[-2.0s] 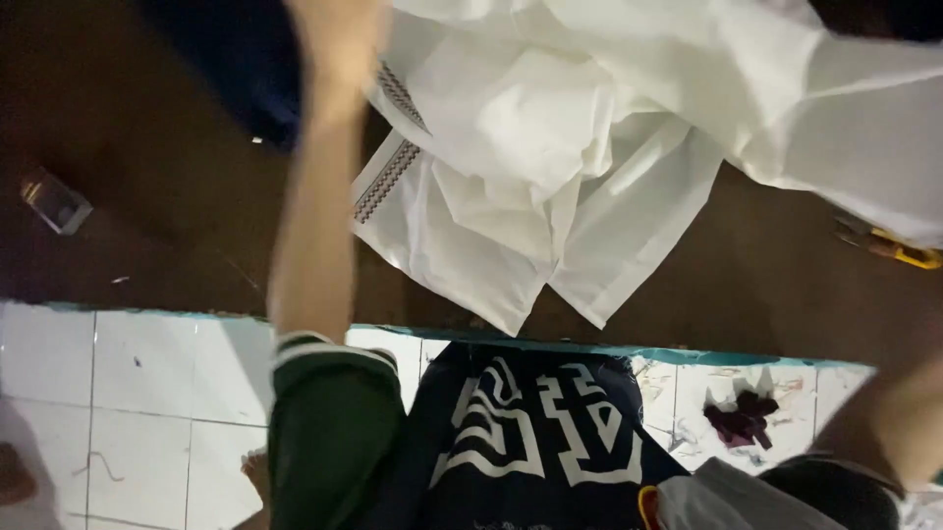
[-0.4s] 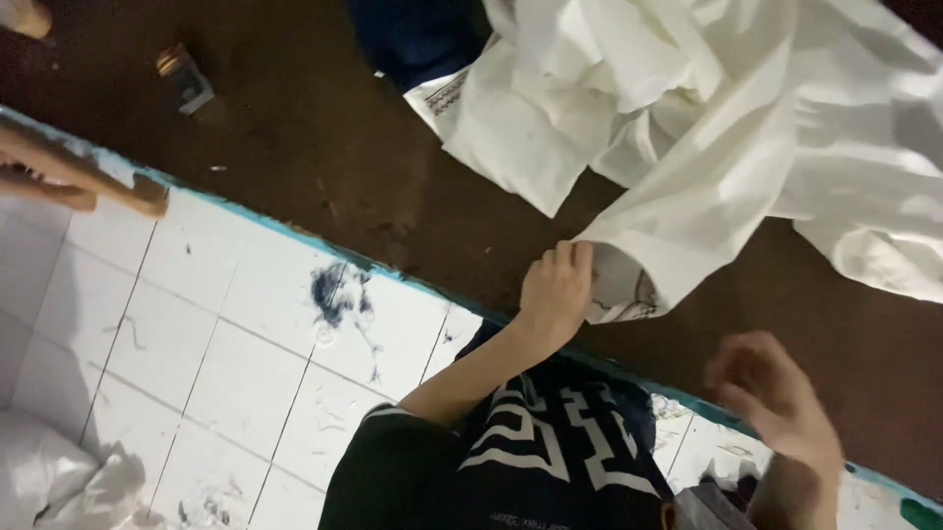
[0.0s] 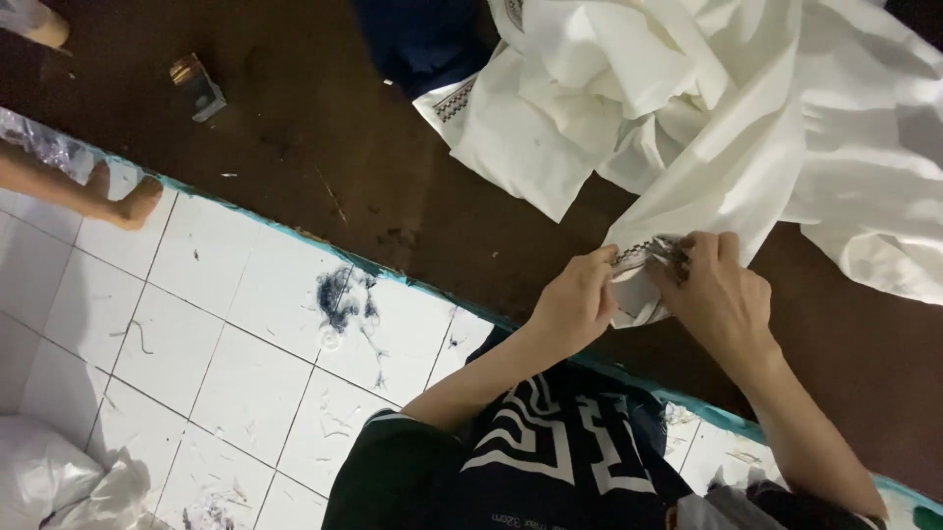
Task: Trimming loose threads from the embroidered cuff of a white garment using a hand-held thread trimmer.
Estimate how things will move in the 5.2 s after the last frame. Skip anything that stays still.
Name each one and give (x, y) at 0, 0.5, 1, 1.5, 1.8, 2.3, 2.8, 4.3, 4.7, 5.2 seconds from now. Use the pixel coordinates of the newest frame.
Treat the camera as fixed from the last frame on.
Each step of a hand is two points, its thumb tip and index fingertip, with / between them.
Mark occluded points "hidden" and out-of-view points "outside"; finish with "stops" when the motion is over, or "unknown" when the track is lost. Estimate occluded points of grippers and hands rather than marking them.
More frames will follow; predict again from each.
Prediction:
white garment with embroidered cuffs: (700, 125) (688, 121) (687, 111) (686, 111) (691, 112) (717, 121) (736, 118) (748, 124) (747, 128) (734, 131)
yellow-handled thread trimmer: (678, 261) (735, 272) (724, 270) (721, 242) (749, 216) (698, 316) (706, 319) (669, 327) (662, 316) (739, 319)
left hand: (606, 287)/(610, 262) (597, 275)/(584, 249) (658, 271)/(653, 279) (664, 304)/(678, 293) (658, 320)/(689, 300) (642, 280)/(649, 271) (661, 292)/(663, 271) (650, 258)/(644, 264) (653, 270)/(646, 276) (596, 295)/(591, 298)
right hand: (650, 269)/(694, 251) (695, 275)/(695, 260) (687, 266)/(703, 293) (684, 235)/(698, 266) (712, 203)/(745, 249) (669, 308)/(701, 273) (666, 298)/(681, 286) (659, 323)/(679, 319) (659, 313)/(677, 313) (710, 317)/(741, 296)

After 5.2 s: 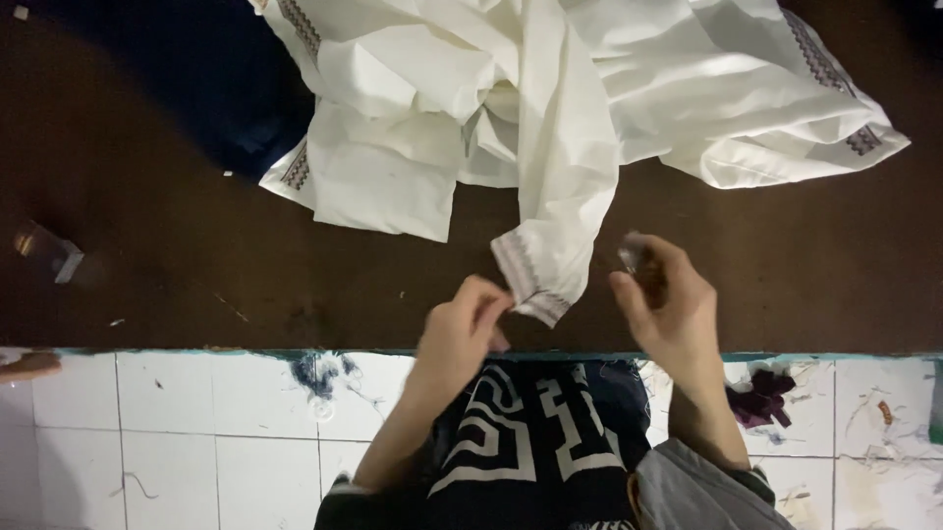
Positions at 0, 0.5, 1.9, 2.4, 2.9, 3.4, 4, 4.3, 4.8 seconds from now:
white garment with embroidered cuffs: (557, 103) (547, 117) (550, 130) (545, 131) (550, 129) stops
yellow-handled thread trimmer: (642, 268) (583, 302) hidden hidden (610, 294) (601, 301) (594, 312) (590, 318) (585, 327)
left hand: (502, 304)/(500, 306) (468, 325)/(456, 308) (512, 275)/(501, 233) (527, 303)/(513, 247) (523, 302)/(522, 257) (531, 305)/(532, 263) (520, 293)/(519, 259) (513, 299)/(510, 256) (533, 299)/(517, 252)
right hand: (612, 281)/(631, 251) (553, 304)/(556, 280) (901, 421)/(916, 414) (596, 301)/(599, 275) (579, 288)/(574, 282) (566, 291)/(566, 289) (759, 343)/(778, 329) (568, 339)/(574, 312) (567, 309)/(561, 303)

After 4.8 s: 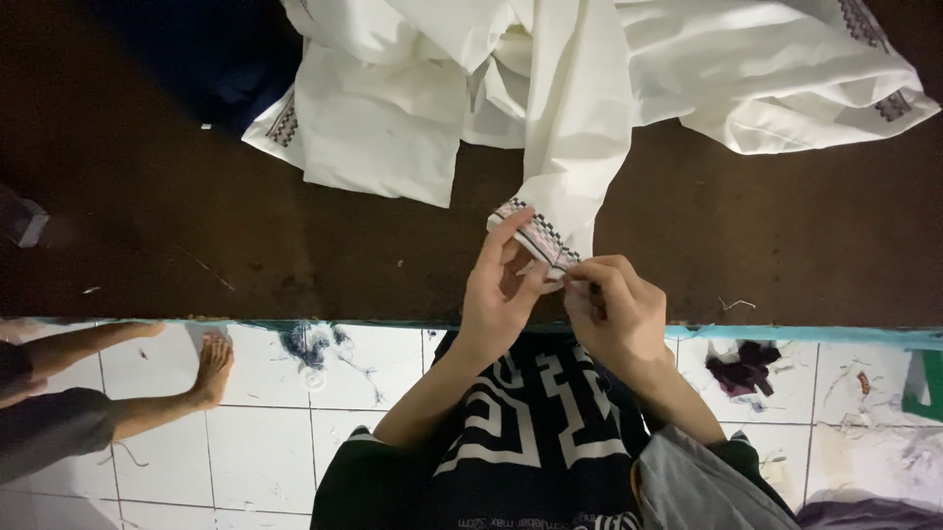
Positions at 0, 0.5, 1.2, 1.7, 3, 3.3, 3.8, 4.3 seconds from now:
yellow-handled thread trimmer: (595, 297) (605, 299) (619, 302) (921, 367) (615, 285) (657, 273) (630, 280) (638, 277)
left hand: (541, 268)/(526, 218) (527, 243)/(506, 192) (543, 258)/(521, 202) (514, 241)/(499, 188) (526, 248)/(529, 236) (541, 274)/(536, 281) (510, 239)/(518, 191) (508, 242)/(509, 196)
right hand: (576, 279)/(571, 272) (651, 286)/(648, 286) (585, 292)/(592, 295) (888, 336)/(867, 340) (593, 269)/(592, 257) (636, 257)/(621, 259) (647, 257)/(586, 256) (610, 269)/(594, 251)

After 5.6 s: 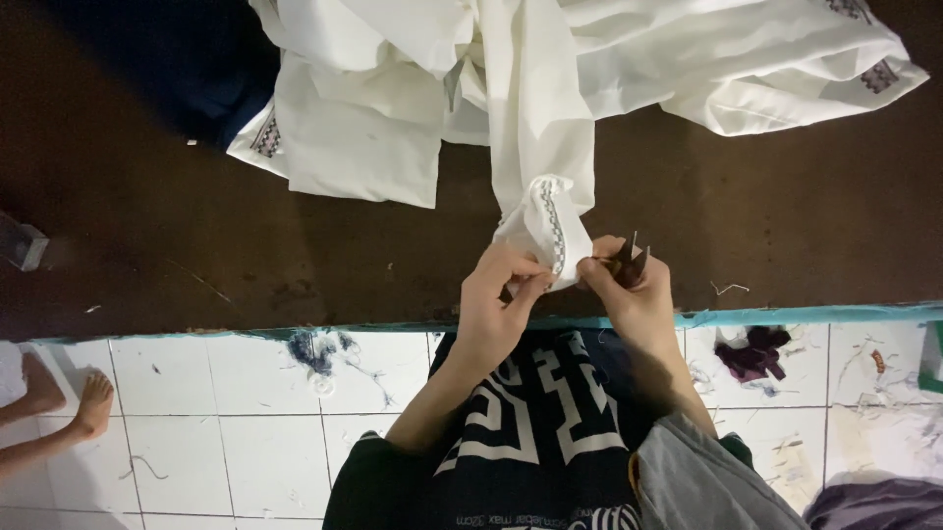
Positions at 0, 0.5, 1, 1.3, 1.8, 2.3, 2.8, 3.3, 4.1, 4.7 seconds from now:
yellow-handled thread trimmer: (628, 269) (592, 291) (580, 293) (574, 299) (616, 255) (630, 240) (606, 280) (626, 268) (607, 268) (600, 294)
left hand: (553, 271)/(545, 273) (520, 267)/(525, 275) (531, 275)/(535, 281) (529, 273)/(533, 278) (527, 269)/(532, 284) (513, 275)/(518, 289) (530, 292)/(523, 312) (527, 292)/(524, 308) (545, 275)/(553, 279) (545, 271)/(553, 275)
right hand: (577, 262)/(578, 267) (565, 292)/(583, 267) (560, 294)/(569, 286) (558, 299)/(569, 291) (580, 249)/(584, 251) (594, 229)/(597, 243) (580, 276)/(605, 258) (590, 267)/(594, 248) (569, 271)/(569, 281) (553, 280)/(572, 270)

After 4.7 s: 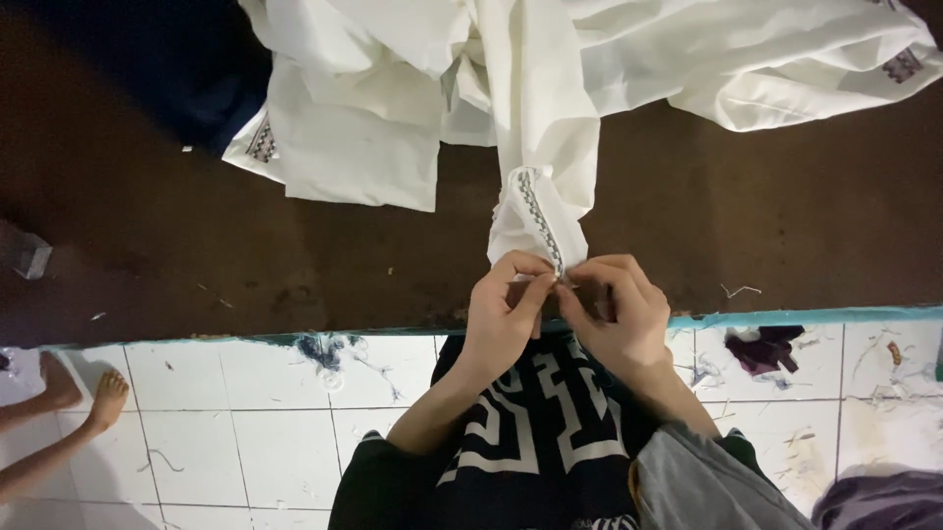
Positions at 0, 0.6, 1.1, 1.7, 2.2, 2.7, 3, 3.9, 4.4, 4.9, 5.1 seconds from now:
yellow-handled thread trimmer: (603, 299) (604, 295) (602, 299) (606, 290) (609, 279) (613, 271) (628, 269) (557, 362) (630, 285) (679, 267) (699, 265)
left hand: (546, 276)/(554, 280) (549, 272)/(555, 273) (556, 276)/(558, 276) (553, 271)/(562, 273) (564, 272)/(567, 269) (559, 273)/(564, 271) (557, 275)/(561, 274) (564, 273)/(569, 259) (531, 279)/(541, 284) (559, 320)/(565, 307) (541, 303)/(547, 283)
right hand: (555, 284)/(574, 275) (572, 283)/(572, 277) (572, 283)/(571, 279) (568, 280)/(573, 274) (581, 272)/(581, 268) (576, 271)/(575, 274) (586, 272)/(582, 268) (560, 339)/(537, 300) (575, 292)/(593, 272) (652, 245)/(661, 236) (675, 241)/(685, 235)

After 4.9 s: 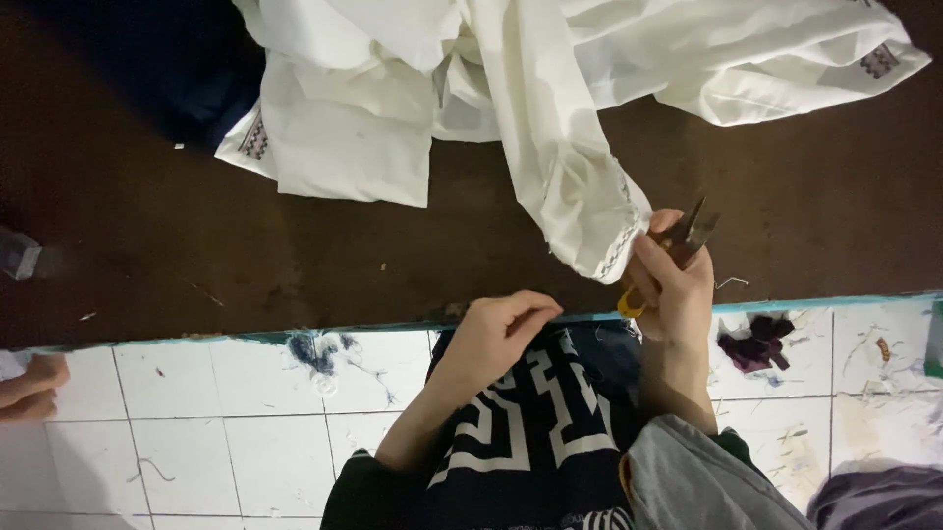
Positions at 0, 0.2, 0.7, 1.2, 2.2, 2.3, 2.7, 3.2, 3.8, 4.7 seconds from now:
yellow-handled thread trimmer: (667, 259) (687, 258) (665, 258) (631, 321) (601, 303) (611, 299) (624, 290) (604, 307) (605, 303) (612, 311)
left hand: (550, 313)/(557, 300) (533, 296)/(538, 276) (530, 325)/(541, 326) (558, 322)/(574, 326) (551, 301)/(570, 304) (550, 295)/(568, 297) (556, 275)/(567, 255) (573, 276)/(581, 270) (544, 277)/(551, 284) (556, 285)/(560, 295)
right hand: (641, 239)/(650, 229) (663, 234)/(673, 229) (644, 232)/(658, 220) (607, 314)/(627, 286) (584, 306)/(594, 292) (581, 301)/(594, 280) (590, 288)/(589, 290) (576, 309)/(580, 310) (577, 299)/(585, 299) (587, 310)/(601, 295)

